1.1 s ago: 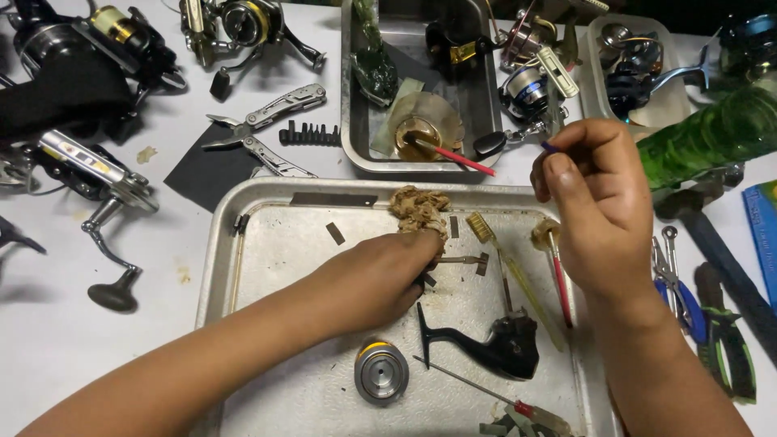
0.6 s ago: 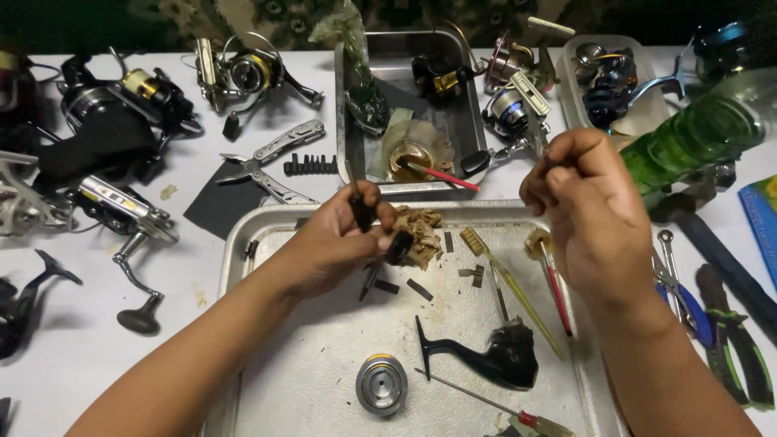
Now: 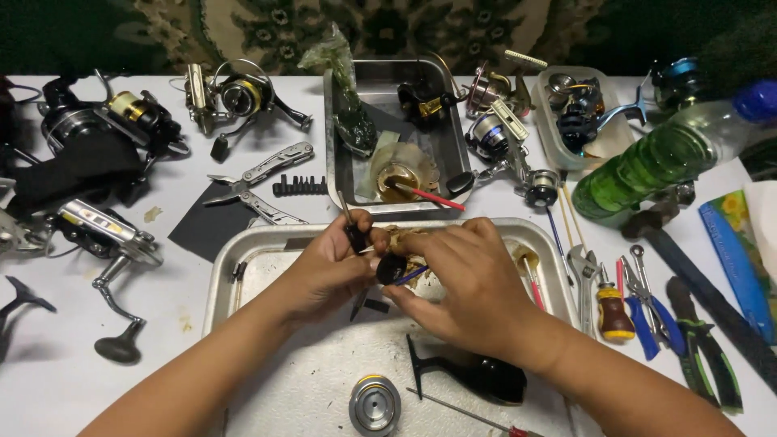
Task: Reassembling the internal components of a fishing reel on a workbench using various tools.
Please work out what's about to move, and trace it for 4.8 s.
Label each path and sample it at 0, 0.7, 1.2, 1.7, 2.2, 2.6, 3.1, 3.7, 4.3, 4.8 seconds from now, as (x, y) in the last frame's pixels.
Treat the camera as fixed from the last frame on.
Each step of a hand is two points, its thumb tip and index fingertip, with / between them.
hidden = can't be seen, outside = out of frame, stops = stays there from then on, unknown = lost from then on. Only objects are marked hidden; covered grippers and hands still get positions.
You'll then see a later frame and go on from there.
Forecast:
thin blue stick: (410, 276) hidden hidden (418, 187) (418, 202) (417, 203) (416, 208) (416, 210) (411, 213) (413, 216)
small dark pinion gear assembly: (354, 234) (329, 140) (349, 161) (382, 195) (388, 198) (387, 199) (383, 202) (381, 205) stops
black round bearing housing: (391, 268) (448, 141) (440, 168) stops
left hand: (377, 265)/(364, 228) (332, 149)/(350, 142) (363, 178)/(355, 150) (388, 213)/(389, 182) (390, 211)/(396, 181) (387, 210)/(397, 185) (389, 216)/(397, 188) (390, 219)/(394, 193) (392, 221)/(389, 197) (395, 227)/(384, 201)
right hand: (386, 291)/(398, 248) (444, 161)/(453, 131) (440, 147)/(450, 126) (426, 179)/(417, 177) (416, 195)/(407, 190) (414, 197)/(406, 194) (413, 202)/(407, 198) (413, 205)/(409, 202) (412, 208)/(406, 204) (410, 212)/(409, 206)

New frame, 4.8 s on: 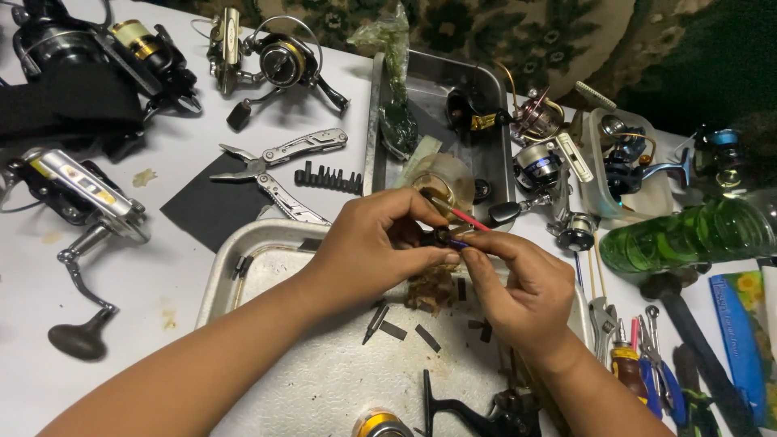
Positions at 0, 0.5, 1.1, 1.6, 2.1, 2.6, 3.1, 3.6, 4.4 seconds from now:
thin blue stick: (459, 244) (457, 242) (454, 245) (476, 234) (453, 243) (574, 218) (445, 336) stops
small dark pinion gear assembly: (439, 235) (440, 234) (437, 236) (434, 226) (434, 234) (410, 190) (422, 196) (417, 191) (400, 181)
yellow toothbrush: (525, 353) (525, 353) (525, 353) (525, 353) (525, 353) (525, 353) (525, 353) (523, 330) (483, 204)
left hand: (450, 261)/(443, 227) (452, 251)/(446, 219) (444, 253)/(439, 227) (440, 244)/(434, 216) (440, 247)/(442, 216) (422, 214)/(413, 186) (426, 218)/(430, 183) (415, 212)/(420, 178) (404, 194)/(410, 164)
right hand: (470, 246)/(470, 238) (468, 244)/(466, 241) (465, 245)/(462, 241) (490, 238)/(484, 236) (459, 242)/(455, 234) (577, 229)/(581, 219) (537, 321)/(534, 306) (532, 355)/(533, 335) (508, 214)/(495, 206)

